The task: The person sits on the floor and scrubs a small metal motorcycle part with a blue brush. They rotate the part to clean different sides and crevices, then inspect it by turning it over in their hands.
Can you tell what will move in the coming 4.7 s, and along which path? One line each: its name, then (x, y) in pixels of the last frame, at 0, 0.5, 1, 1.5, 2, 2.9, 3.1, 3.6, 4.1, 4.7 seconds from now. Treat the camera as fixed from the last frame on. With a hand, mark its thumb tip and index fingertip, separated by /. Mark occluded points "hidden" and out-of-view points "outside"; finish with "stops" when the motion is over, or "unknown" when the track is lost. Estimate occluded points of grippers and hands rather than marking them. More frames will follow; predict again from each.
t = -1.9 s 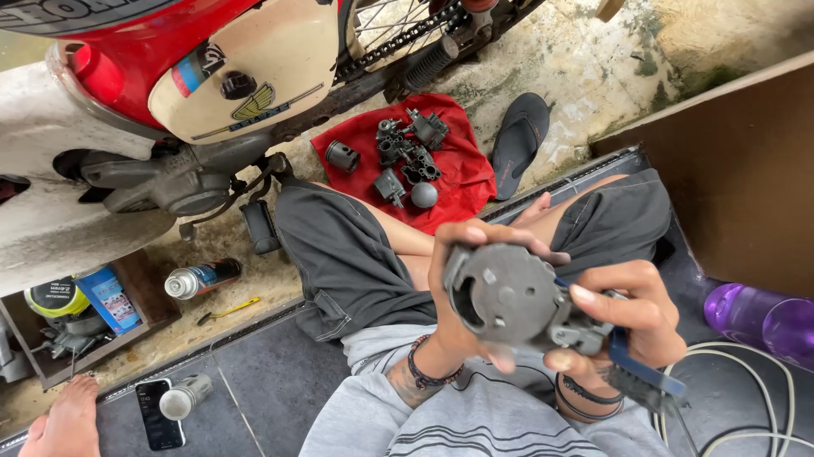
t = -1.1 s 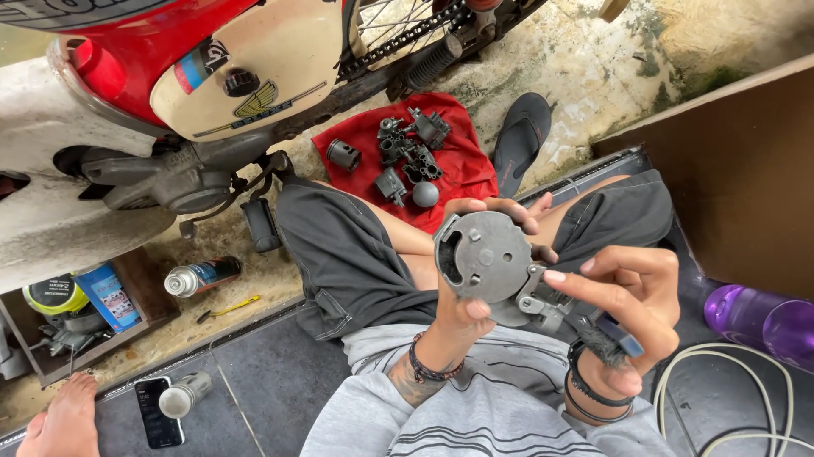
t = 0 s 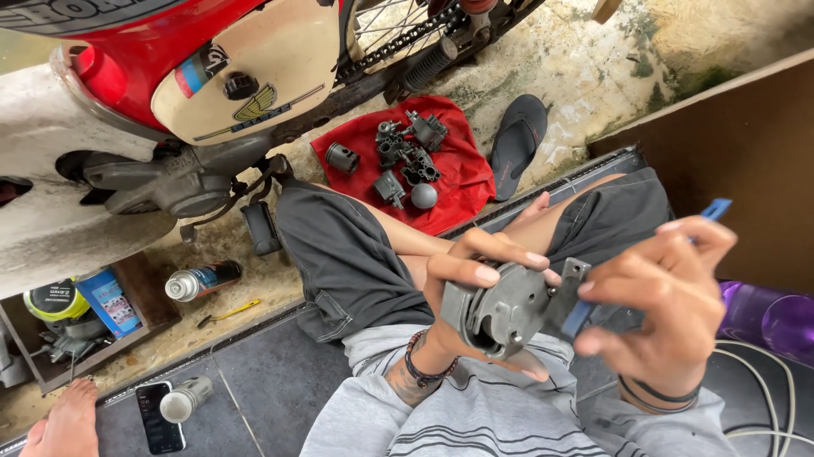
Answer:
round grey metal motorcycle part: (504, 308) (498, 311) (501, 302) (523, 308) (531, 303) (535, 315) (532, 312) (534, 317) (499, 306) (507, 297)
blue cleaning brush: (642, 269) (658, 253) (651, 246) (649, 253) (652, 261) (662, 258) (667, 256) (659, 288) (630, 258) (617, 269)
left hand: (543, 384)/(489, 280) (534, 392)/(490, 287) (537, 384)/(501, 275) (563, 381)/(542, 279) (574, 341)/(558, 265) (571, 329)/(557, 268) (569, 324)/(547, 256) (571, 367)/(552, 263) (533, 389)/(511, 265) (485, 371)/(533, 255)
right hand: (578, 348)/(587, 291) (577, 338)/(593, 283) (570, 328)/(590, 277) (580, 341)/(598, 279) (579, 345)/(605, 281) (612, 333)/(608, 273) (598, 339)/(603, 268) (584, 397)/(592, 307) (557, 347)/(581, 283) (545, 360)/(565, 296)

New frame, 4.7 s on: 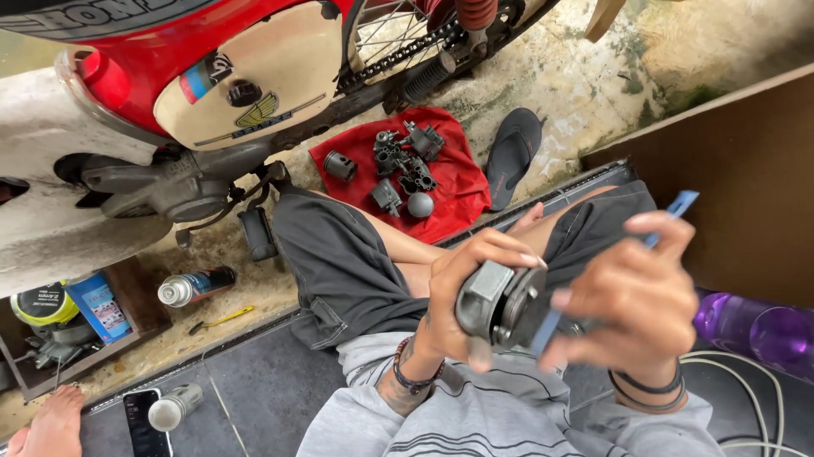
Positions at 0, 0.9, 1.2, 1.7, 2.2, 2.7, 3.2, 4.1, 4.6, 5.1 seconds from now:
round grey metal motorcycle part: (502, 302) (479, 271) (476, 276) (481, 279) (487, 280) (487, 284) (488, 289) (500, 281) (498, 271) (494, 268)
blue cleaning brush: (609, 277) (577, 277) (582, 284) (589, 291) (602, 265) (570, 293) (600, 262) (616, 251) (582, 271) (557, 287)
left hand: (481, 373)/(527, 262) (452, 275)/(477, 239) (457, 288)/(479, 250) (477, 292)/(488, 248) (471, 271)/(502, 246) (467, 272)/(505, 254) (472, 275)/(507, 258) (486, 260)/(522, 249) (496, 258)/(520, 241) (485, 254)/(513, 239)
right hand: (539, 366)/(559, 303) (501, 340)/(538, 296) (496, 334)/(539, 302) (504, 335)/(549, 305) (523, 332)/(550, 285) (497, 381)/(524, 320) (527, 335)/(559, 280) (534, 320)/(570, 266) (518, 352)/(543, 292) (499, 370)/(522, 311)

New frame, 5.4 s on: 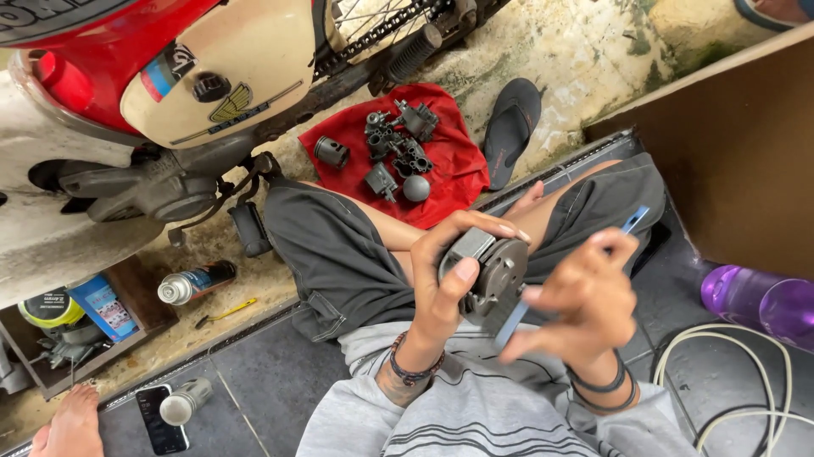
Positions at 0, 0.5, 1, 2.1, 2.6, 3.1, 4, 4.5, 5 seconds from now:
round grey metal motorcycle part: (486, 273) (487, 284) (488, 283) (481, 272) (482, 275) (481, 277) (478, 288) (468, 279) (472, 278)
blue cleaning brush: (567, 281) (588, 253) (564, 284) (571, 238) (565, 268) (564, 267) (561, 249) (548, 272) (568, 257)
left hand: (474, 259)/(506, 235) (491, 276)/(522, 247) (490, 278)/(523, 250) (467, 265)/(501, 236) (488, 280)/(509, 243) (494, 288)/(513, 248) (495, 306)/(515, 258) (474, 293)/(497, 249) (486, 292)/(503, 248)
right hand: (496, 366)/(530, 297) (526, 324)/(559, 260) (506, 367)/(531, 300) (540, 298)/(550, 240) (514, 349)/(535, 280) (520, 351)/(539, 277) (538, 315)/(549, 251) (506, 343)/(525, 279) (515, 335)/(542, 268)

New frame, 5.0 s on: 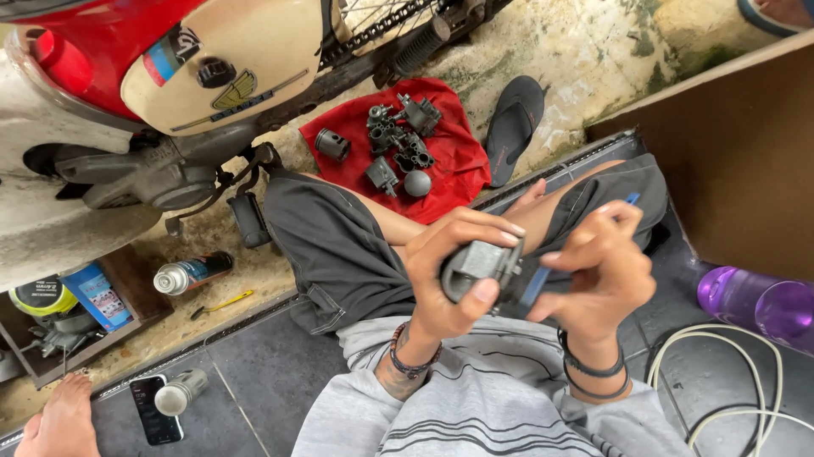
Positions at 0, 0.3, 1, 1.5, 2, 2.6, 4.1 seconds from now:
round grey metal motorcycle part: (482, 272) (482, 274) (491, 283) (493, 278) (492, 275) (487, 243) (494, 255)
blue cleaning brush: (575, 254) (574, 256) (594, 243) (584, 251) (591, 245) (603, 299) (589, 286)
left hand: (498, 286)/(514, 242) (499, 289)/(514, 248) (511, 299)/(529, 256) (509, 289)/(525, 249) (505, 291)/(524, 251) (439, 206)/(475, 192) (473, 305)/(487, 205)
right hand: (521, 330)/(548, 265) (523, 334)/(547, 270) (536, 318)/(563, 252) (513, 322)/(553, 265) (536, 315)/(561, 254) (540, 346)/(547, 257) (557, 268)/(532, 279)

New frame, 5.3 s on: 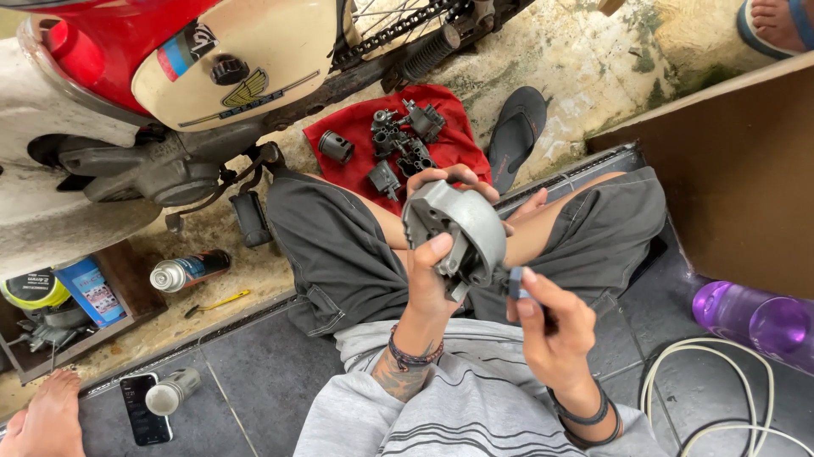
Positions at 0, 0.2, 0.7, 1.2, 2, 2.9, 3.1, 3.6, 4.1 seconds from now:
round grey metal motorcycle part: (457, 237) (472, 245) (482, 254) (469, 260) (489, 278) (498, 281) (497, 282) (472, 263) (497, 267)
blue cleaning brush: (521, 287) (542, 269) (550, 276) (553, 278) (555, 323) (616, 274) (622, 276) (582, 303) (589, 279)
left hand: (448, 239)/(443, 181) (439, 251)/(480, 196) (453, 242)/(489, 210) (446, 278)/(472, 215) (474, 293)/(494, 234) (511, 294)/(513, 247) (507, 292)/(514, 246) (441, 272)/(470, 225) (477, 235)/(519, 224)
right hand: (526, 301)/(529, 281) (551, 280)/(555, 260) (558, 288)/(559, 267) (557, 286)/(551, 261) (526, 315)/(540, 320) (573, 279)/(558, 298) (578, 270)/(556, 295) (587, 293)/(587, 277) (566, 267)/(573, 274)

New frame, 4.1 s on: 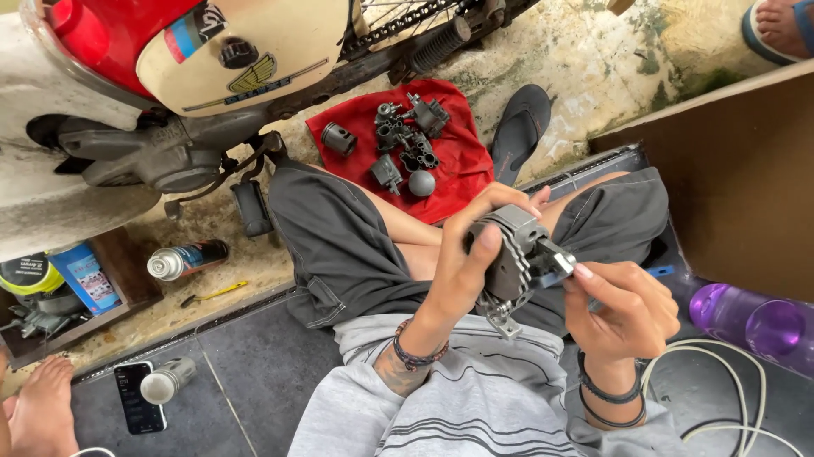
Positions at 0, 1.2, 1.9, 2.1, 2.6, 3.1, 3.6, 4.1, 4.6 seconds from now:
round grey metal motorcycle part: (511, 260) (479, 275) (488, 294) (488, 298) (508, 280) (502, 260) (507, 254) (512, 258) (504, 267)
blue cleaning brush: (598, 277) (573, 274) (559, 286) (579, 279) (609, 275) (587, 252) (680, 235) (646, 259) (663, 250)
left hand: (494, 227)/(533, 218) (506, 293)/(484, 249) (513, 333)/(494, 277) (505, 338)/(498, 279) (490, 277)/(516, 239) (476, 241)/(515, 196) (510, 234)/(515, 174) (520, 246)/(516, 181) (541, 297)/(506, 222)
right hand: (575, 265)/(582, 272) (574, 274)/(587, 272) (536, 275)/(551, 288) (578, 280)/(584, 280) (589, 279)/(604, 279) (583, 246)/(603, 248) (608, 234)/(628, 238) (590, 257)/(603, 267) (653, 260)/(678, 260)

